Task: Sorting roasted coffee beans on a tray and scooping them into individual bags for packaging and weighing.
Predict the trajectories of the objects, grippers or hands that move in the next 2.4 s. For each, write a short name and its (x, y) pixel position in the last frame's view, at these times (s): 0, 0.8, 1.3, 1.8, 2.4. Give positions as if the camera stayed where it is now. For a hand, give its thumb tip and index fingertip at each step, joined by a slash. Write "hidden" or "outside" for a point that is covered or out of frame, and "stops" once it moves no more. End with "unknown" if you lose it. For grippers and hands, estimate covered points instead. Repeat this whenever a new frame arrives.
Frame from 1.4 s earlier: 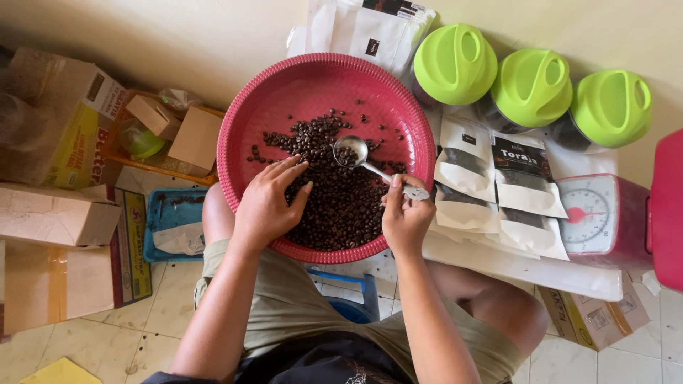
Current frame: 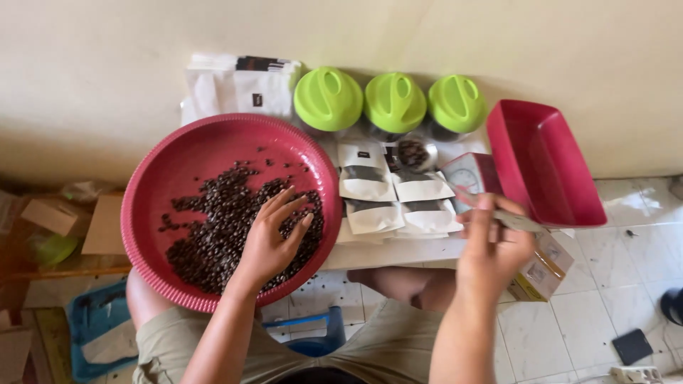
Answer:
metal scoop spoon: (457, 190) (584, 189) (321, 191) (268, 207) (273, 218)
left hand: (312, 216)/(307, 197) (290, 211)/(289, 192) (222, 209)/(204, 201) (219, 209)/(218, 197) (211, 211)/(216, 191)
right hand: (484, 196)/(481, 194) (598, 218)/(598, 206) (342, 205)/(334, 197) (289, 215)/(282, 217) (293, 216)/(289, 219)

